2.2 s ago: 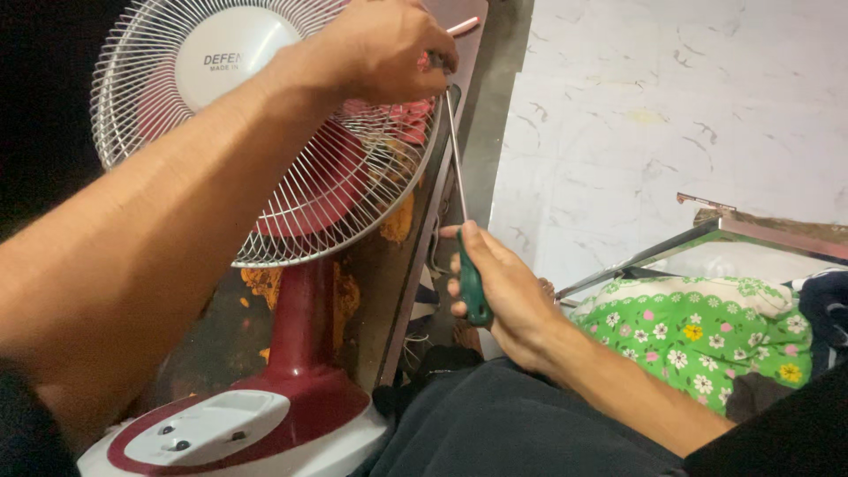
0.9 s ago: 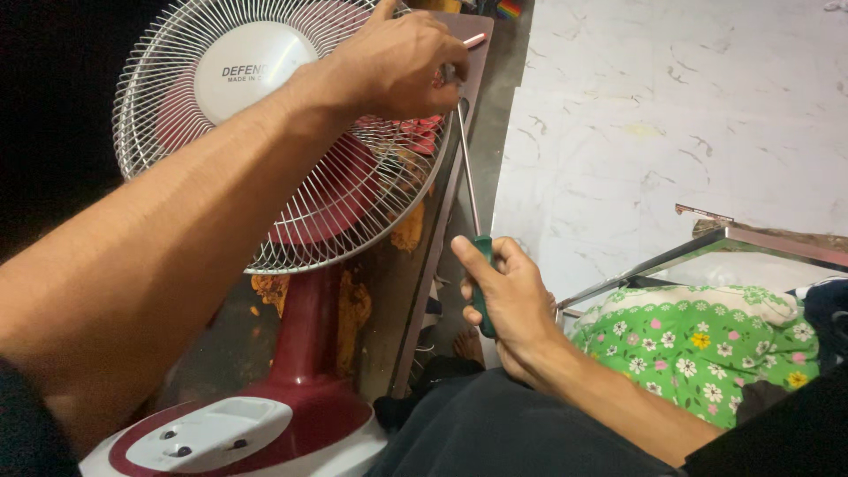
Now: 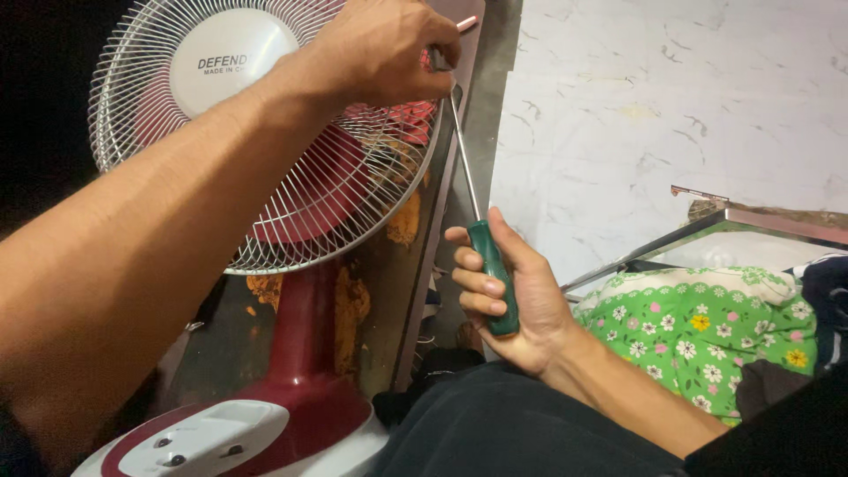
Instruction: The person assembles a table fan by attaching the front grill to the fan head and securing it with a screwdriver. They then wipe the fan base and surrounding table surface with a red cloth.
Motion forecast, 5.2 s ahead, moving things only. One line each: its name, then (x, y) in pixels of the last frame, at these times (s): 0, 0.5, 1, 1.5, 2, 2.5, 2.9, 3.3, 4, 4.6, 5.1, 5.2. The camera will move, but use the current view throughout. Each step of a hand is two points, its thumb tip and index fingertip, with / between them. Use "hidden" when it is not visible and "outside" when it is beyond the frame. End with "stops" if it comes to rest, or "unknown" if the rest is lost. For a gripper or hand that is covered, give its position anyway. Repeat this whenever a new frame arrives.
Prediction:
right hand: (493, 212)/(458, 236) (499, 201)/(461, 233) (486, 221)/(467, 242) (472, 227)/(467, 247) (470, 226)/(468, 244) (496, 207)/(461, 235) (482, 221)/(469, 242) (464, 231)/(468, 242) (475, 222)/(467, 243) (487, 218)/(465, 255) (467, 228)/(464, 252) (476, 224)/(460, 250)

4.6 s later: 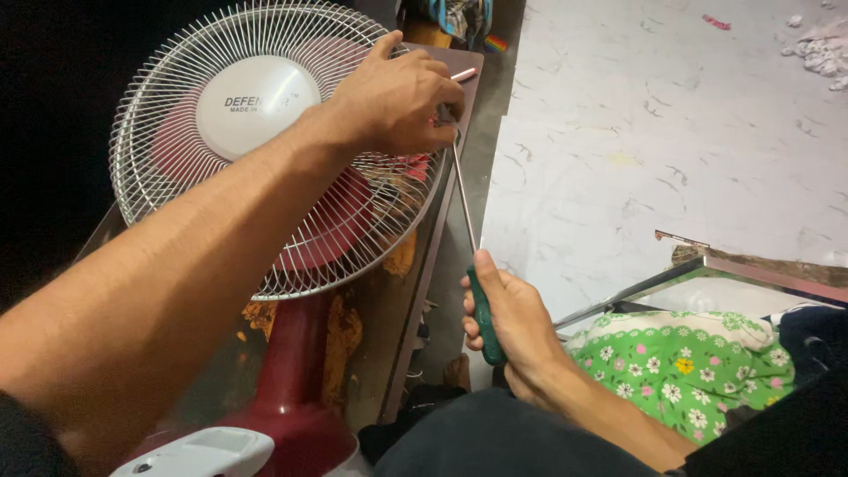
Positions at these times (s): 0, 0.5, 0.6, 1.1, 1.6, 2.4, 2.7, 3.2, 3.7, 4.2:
right hand: (487, 255)/(465, 288) (469, 264)/(464, 286) (477, 261)/(461, 284) (468, 268)/(466, 283) (483, 261)/(458, 288) (495, 244)/(462, 282) (477, 263)/(470, 294) (480, 264)/(473, 286) (492, 254)/(475, 278) (495, 248)/(462, 282)

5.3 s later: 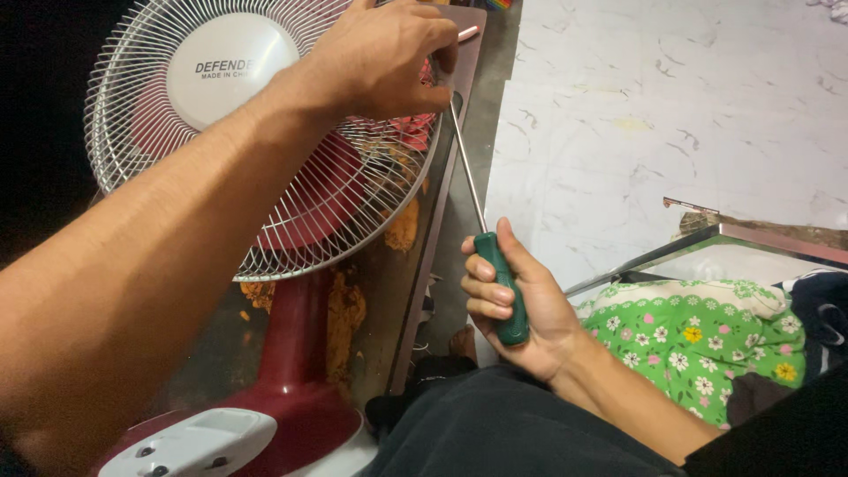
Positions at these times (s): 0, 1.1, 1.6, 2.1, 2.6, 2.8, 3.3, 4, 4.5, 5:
maroon and white table fan: (280, 223) (272, 223) (275, 229) (279, 226) (282, 231) (281, 233) (281, 238) (284, 232) (226, 246) (235, 261)
green-handled screwdriver: (485, 237) (476, 233) (475, 241) (478, 236) (475, 244) (477, 248) (486, 281) (515, 112) (492, 64) (488, 57)
left hand: (440, 96)/(435, 70) (444, 91)/(437, 59) (442, 90)/(436, 64) (441, 96)/(438, 66) (440, 106)/(437, 81) (441, 108)/(437, 82) (440, 105)/(441, 80) (470, 49)/(457, 33) (418, 17)/outside (360, 12)/outside
right hand: (503, 211)/(461, 243) (480, 230)/(472, 253) (493, 225)/(462, 255) (488, 233)/(480, 258) (491, 233)/(462, 265) (494, 225)/(459, 262) (482, 274)/(469, 296) (514, 117)/(502, 117) (490, 61)/(488, 68) (486, 59)/(486, 67)

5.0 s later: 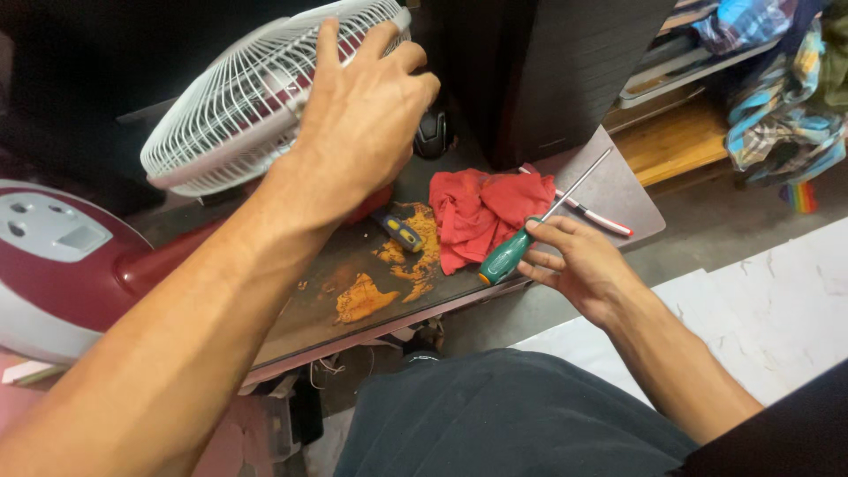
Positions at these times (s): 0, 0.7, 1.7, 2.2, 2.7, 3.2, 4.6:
maroon and white table fan: (238, 186) (242, 213) stops
green-handled screwdriver: (541, 223) (509, 233) (495, 246) (491, 258) (522, 200) (543, 179) (532, 178)
red cloth: (485, 212) (485, 212) (500, 234) (604, 217) (610, 293) (640, 331) (643, 238)
red and white toothbrush: (575, 207) (575, 207) (575, 207) (575, 207) (584, 210) (675, 262) (519, 178)
left hand: (402, 109)/(417, 98) (509, 264)/(489, 253) (482, 282)/(479, 262) (464, 289)/(470, 276) (509, 222)/(509, 199) (526, 200)/(542, 174) (502, 213)/(492, 214)
right hand: (535, 222)/(532, 228) (514, 243)/(497, 249) (521, 219)/(515, 211) (649, 191)/(624, 173) (599, 232)/(618, 214) (675, 294)/(661, 304) (605, 240)/(606, 222)

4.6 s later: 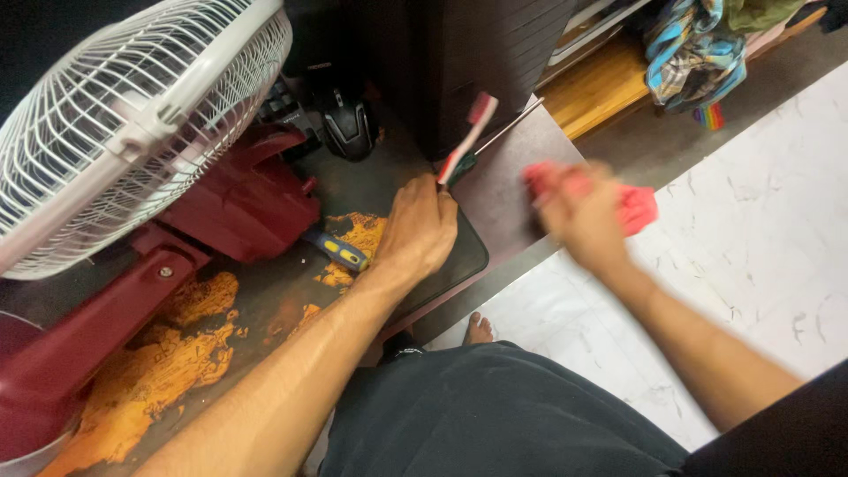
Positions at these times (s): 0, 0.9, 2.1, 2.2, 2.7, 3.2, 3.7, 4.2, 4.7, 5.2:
maroon and white table fan: (139, 238) (139, 238) (139, 238) (139, 238) (139, 238) (139, 238) (177, 239) (171, 234) (170, 242) (170, 242)
red cloth: (592, 199) (558, 185) (551, 223) (538, 217) (492, 259) (460, 287) (408, 283) (471, 299) (434, 361) (478, 252)
red and white toothbrush: (460, 152) (510, 209) (488, 153) stops
blue and yellow screwdriver: (334, 248) (334, 248) (334, 248) (334, 248) (343, 256) (333, 264) (342, 257) (414, 282) (389, 292) (459, 318)
left hand: (446, 194)/(437, 195) (500, 220)/(494, 229) (504, 214)/(506, 169) (477, 233)/(469, 194) (354, 244)/(358, 276) (341, 256)/(344, 286) (210, 304)/(153, 257) (199, 305)/(149, 260) (411, 296)/(423, 305) (461, 325)/(470, 337)
right hand: (555, 205)/(555, 187) (577, 206)/(552, 177) (556, 248)/(543, 218) (553, 238)/(537, 209) (496, 255)/(488, 230) (453, 279)/(448, 266) (357, 277)/(377, 257) (441, 307)/(463, 306) (415, 333)/(422, 331) (494, 249)/(485, 230)

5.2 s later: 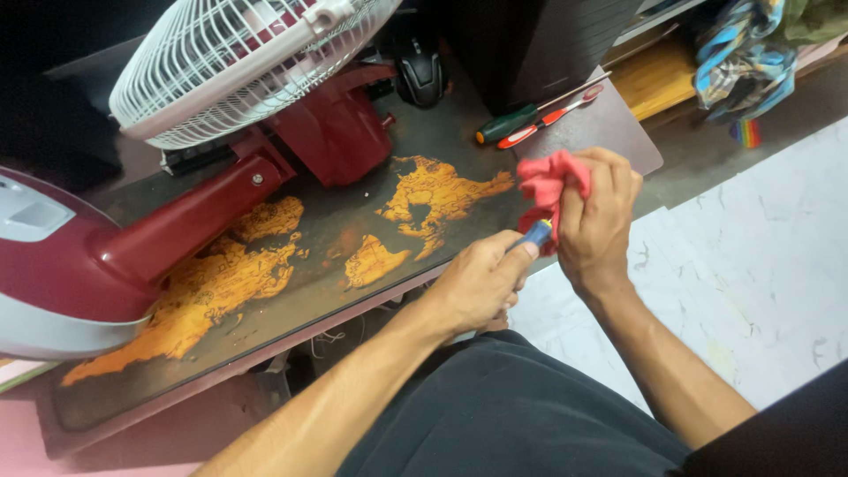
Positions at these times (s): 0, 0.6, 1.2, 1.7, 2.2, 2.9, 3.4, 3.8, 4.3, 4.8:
maroon and white table fan: (235, 148) (235, 148) (235, 148) (235, 148) (235, 148) (270, 124) (267, 134) (215, 128) (155, 193) (184, 209)
red cloth: (550, 192) (561, 154) (546, 235) (595, 227) (500, 213) (467, 187) (435, 173) (432, 154) (408, 136) (422, 126)
blue and yellow screwdriver: (535, 237) (552, 155) (558, 125) (584, 126) (575, 105) stops
left hand: (529, 250)/(531, 268) (552, 169)/(557, 163) (540, 148)/(541, 128) (551, 154)/(554, 119) (320, 207)/(278, 165) (291, 188)/(270, 146) (292, 188)/(259, 137) (287, 155)/(241, 126) (226, 110)/(158, 106) (222, 96)/(149, 97)
right hand: (573, 186)/(567, 167) (572, 169)/(556, 157) (566, 225)/(544, 230) (607, 211)/(593, 216) (507, 206)/(496, 201) (460, 143)/(469, 136) (428, 180)/(438, 133) (434, 169)/(431, 132) (404, 148)/(393, 143) (407, 143)/(391, 112)

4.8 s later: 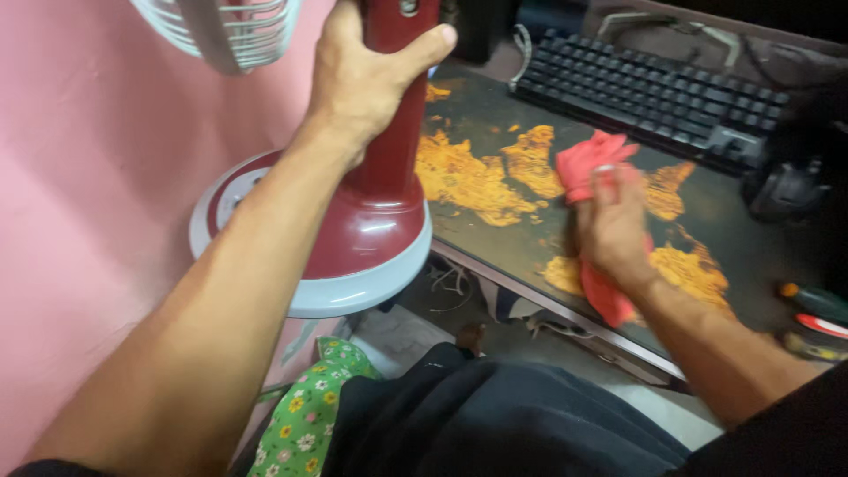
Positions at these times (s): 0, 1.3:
maroon and white table fan: (364, 113) (377, 142)
red cloth: (599, 205) (553, 113)
left hand: (444, 41)/(401, 10) (466, 78)/(448, 51)
right hand: (572, 209)/(582, 173) (517, 118)/(517, 98)

